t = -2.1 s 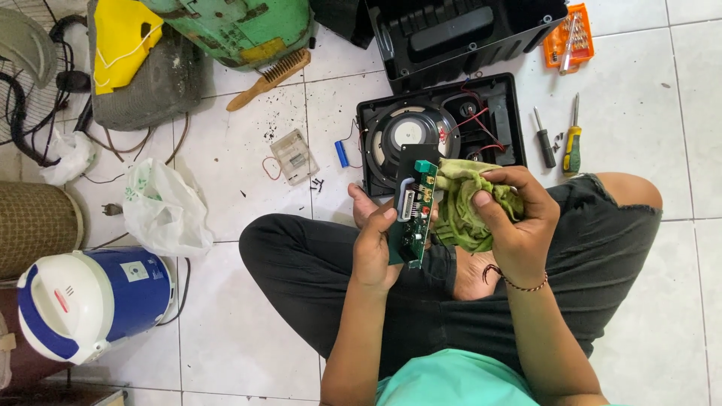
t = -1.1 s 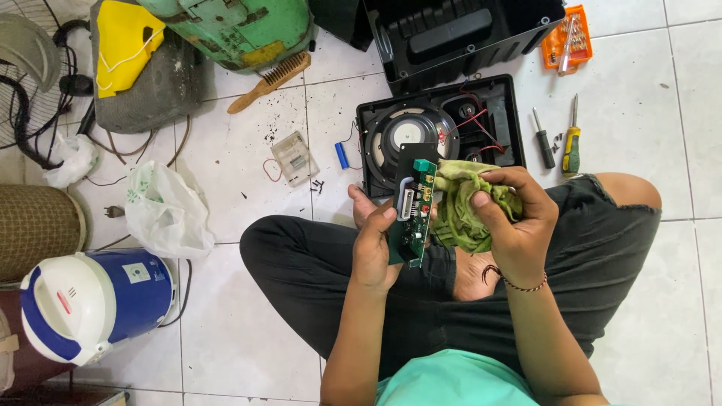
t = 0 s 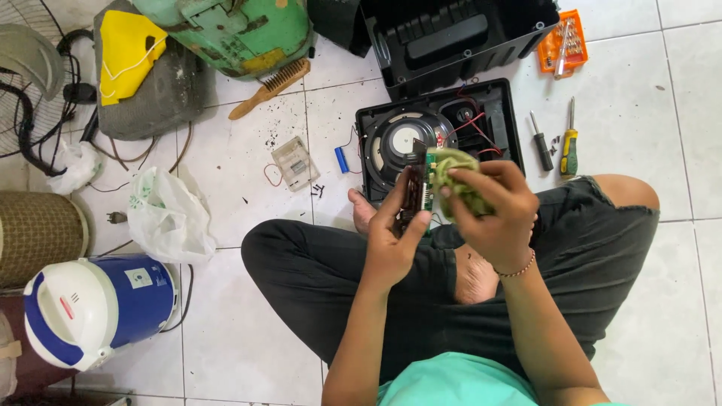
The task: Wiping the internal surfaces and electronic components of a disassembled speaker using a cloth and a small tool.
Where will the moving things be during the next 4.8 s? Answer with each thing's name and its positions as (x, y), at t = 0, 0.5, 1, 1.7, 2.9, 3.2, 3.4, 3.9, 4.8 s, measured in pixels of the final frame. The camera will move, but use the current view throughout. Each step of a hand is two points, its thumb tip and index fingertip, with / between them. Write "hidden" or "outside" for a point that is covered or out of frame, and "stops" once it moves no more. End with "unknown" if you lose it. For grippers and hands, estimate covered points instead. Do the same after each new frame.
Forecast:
black control panel with green circuit board: (416, 189) (437, 189) (435, 189) (434, 188) (417, 186) (422, 187) (427, 197) (424, 202) (403, 203)
light green cloth: (460, 183) (470, 197) (470, 196) (468, 196) (457, 151) (471, 147) (457, 133) (452, 167) (425, 171)
left hand: (432, 213)/(410, 168) (444, 230)/(418, 180) (438, 214)/(427, 210) (438, 214)/(421, 178) (415, 210)/(403, 170) (418, 212)/(406, 171) (419, 218)/(423, 180) (416, 219)/(426, 183) (412, 214)/(399, 174)
right hand: (451, 184)/(452, 174) (455, 178)/(459, 165) (452, 182)/(456, 169) (451, 181)/(456, 168) (452, 167)/(444, 157) (469, 147)/(464, 132) (456, 177)/(445, 167) (449, 185)/(443, 176) (430, 200)/(424, 174)

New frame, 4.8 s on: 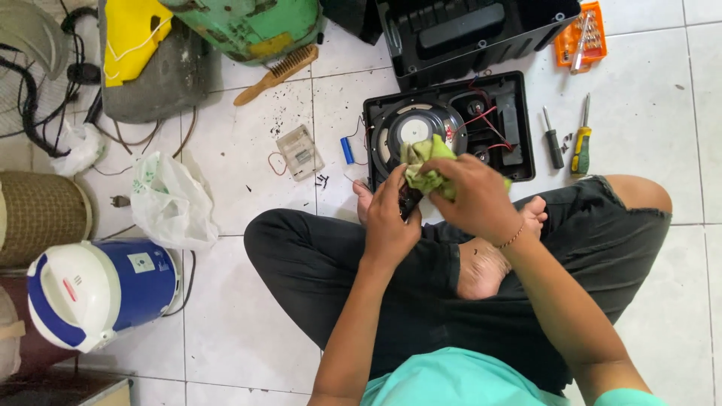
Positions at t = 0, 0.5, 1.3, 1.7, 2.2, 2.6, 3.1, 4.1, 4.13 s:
black control panel with green circuit board: (407, 196) (404, 172) (398, 164) (405, 155) (405, 163) (376, 159) (363, 154) (379, 160) (379, 160)
light green cloth: (430, 165) (436, 152) (427, 139) (438, 129) (431, 133) (395, 132) (395, 136) (412, 144) (412, 143)
left hand: (416, 207)/(404, 167) (412, 192)/(387, 150) (410, 168)/(396, 137) (413, 169)/(400, 138) (425, 171)/(410, 130) (397, 159)/(376, 128) (388, 154)/(361, 123) (404, 162)/(380, 127) (404, 162)/(380, 127)
right hand: (434, 194)/(429, 167) (439, 175)/(441, 150) (427, 168)/(424, 125) (442, 153)/(448, 112) (425, 156)/(430, 120) (401, 174)/(392, 117) (385, 205)/(408, 213) (395, 200)/(403, 197) (396, 200)/(404, 197)

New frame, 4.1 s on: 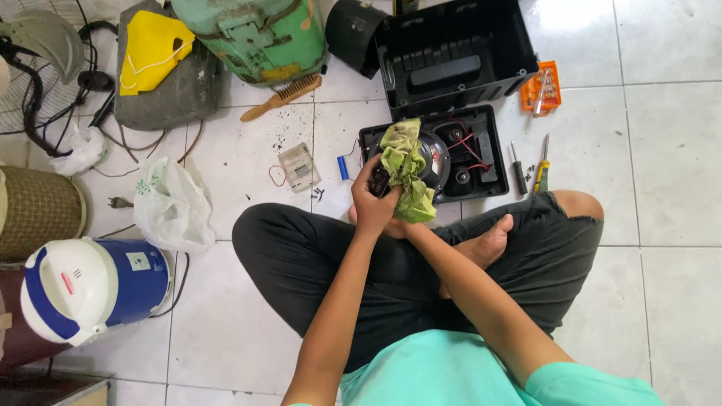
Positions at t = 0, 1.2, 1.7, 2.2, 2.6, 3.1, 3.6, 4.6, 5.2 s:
black control panel with green circuit board: (379, 180) (402, 183) (415, 174) (417, 174) (416, 161) (417, 166) (418, 167) (405, 169) (415, 159)
light green cloth: (407, 168) (426, 168) (462, 186) (447, 168) (427, 188) (434, 182) (437, 181) (422, 177) (431, 189)
left hand: (399, 184)/(382, 153) (417, 191)/(409, 160) (418, 194)/(399, 157) (415, 196)/(409, 161) (416, 190)/(409, 158) (415, 196)/(408, 162) (419, 191)/(406, 159) (419, 198)/(397, 160) (421, 196)/(402, 163)
right hand: (384, 218)/(390, 217) (415, 204)/(436, 156) (476, 181)/(472, 163) (446, 176)/(451, 156) (423, 199)/(411, 182) (431, 194)/(418, 172) (429, 188)/(424, 161) (409, 204)/(411, 164) (430, 186)/(422, 170)

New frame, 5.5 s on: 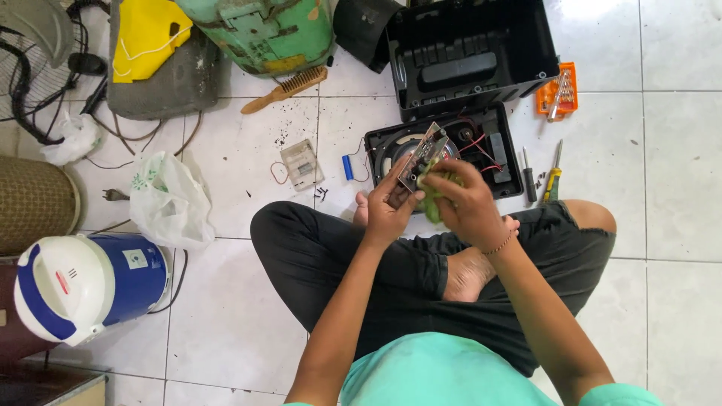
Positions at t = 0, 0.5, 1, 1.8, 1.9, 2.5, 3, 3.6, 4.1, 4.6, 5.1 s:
black control panel with green circuit board: (421, 159) (422, 176) (420, 191) (417, 203) (417, 206) (415, 212) (416, 221) (411, 233) stops
light green cloth: (438, 191) (443, 190) (466, 196) (450, 174) (452, 171) (456, 173) (460, 175) (450, 180) (452, 180) (453, 184) (462, 185)
left hand: (425, 194)/(408, 158) (429, 199)/(414, 162) (405, 188)/(410, 166) (416, 184)/(431, 173) (416, 187)/(432, 174) (412, 192)/(424, 182) (414, 188)/(427, 185) (420, 190)/(431, 191) (430, 189)/(435, 189) (426, 189)/(431, 190) (423, 187)/(432, 188)
right hand: (437, 192)/(425, 181) (446, 188)/(426, 180) (483, 185)/(468, 174) (441, 185)/(426, 184) (443, 184)/(428, 182) (449, 178)/(431, 181) (451, 186)/(434, 187) (447, 189)/(432, 192) (453, 190)/(441, 187) stops

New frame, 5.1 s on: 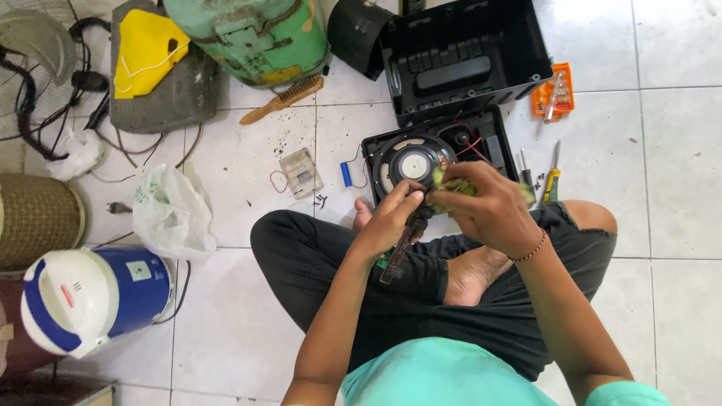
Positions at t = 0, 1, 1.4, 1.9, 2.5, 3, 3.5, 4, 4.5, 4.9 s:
black control panel with green circuit board: (404, 240) (402, 241) (403, 240) (399, 232) (419, 213) (412, 204) (403, 216) (400, 228) (408, 232) (410, 234)
light green cloth: (457, 192) (452, 191) (457, 211) (444, 211) (478, 202) (478, 207) (458, 203) (432, 197) (429, 198) (424, 202)
left hand: (418, 195)/(427, 195) (422, 197)/(428, 198) (415, 195)/(423, 194) (405, 191)/(413, 187) (452, 228)/(444, 194) (436, 222)/(438, 177) (427, 197)/(421, 174) (393, 172)/(413, 195) (411, 179)/(428, 178) (392, 178)/(412, 172)
right hand: (452, 196)/(434, 198) (457, 195)/(433, 193) (463, 189)/(451, 177) (473, 199)/(480, 201) (475, 172)/(487, 201) (486, 198)/(495, 219) (490, 168)/(473, 172) (435, 194)/(431, 198) (433, 203)/(427, 207) (414, 215)/(411, 213)

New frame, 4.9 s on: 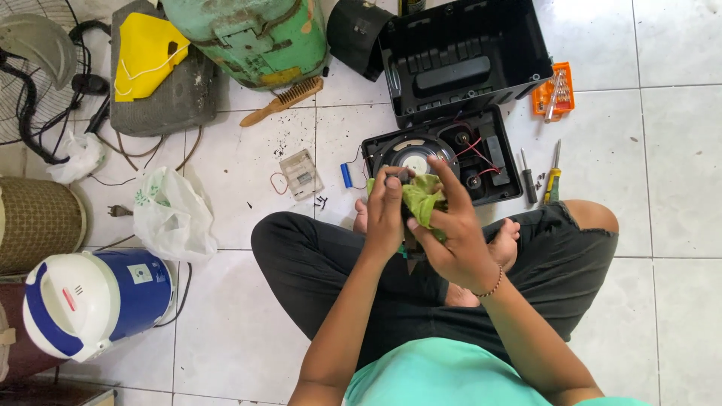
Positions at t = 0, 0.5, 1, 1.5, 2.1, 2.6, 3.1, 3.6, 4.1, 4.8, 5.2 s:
black control panel with green circuit board: (408, 233) (408, 232) (409, 230) (410, 231) (410, 217) (408, 239) (399, 241) (406, 241) (412, 239) (428, 249) (415, 236)
light green cloth: (422, 201) (410, 205) (433, 197) (431, 209) (434, 207) (447, 214) (433, 207) (431, 210) (435, 208) (421, 205) (440, 210)
left hand: (389, 177)/(410, 171) (377, 180)/(402, 174) (395, 184)/(404, 167) (394, 193)/(408, 183) (426, 219)/(419, 189) (372, 187)/(411, 188) (352, 190)/(405, 202) (386, 190)/(361, 194) (407, 191)/(425, 186) (427, 198)/(419, 191) (405, 189)/(414, 181)
right hand: (412, 214)/(409, 213) (397, 234)/(403, 237) (441, 187)/(428, 188) (425, 201)/(426, 218) (423, 203)/(424, 208) (443, 203)/(438, 210) (423, 212)/(423, 208) (423, 214)/(419, 213) (436, 213)/(427, 210) (461, 221)/(470, 223) (444, 203)/(448, 208)

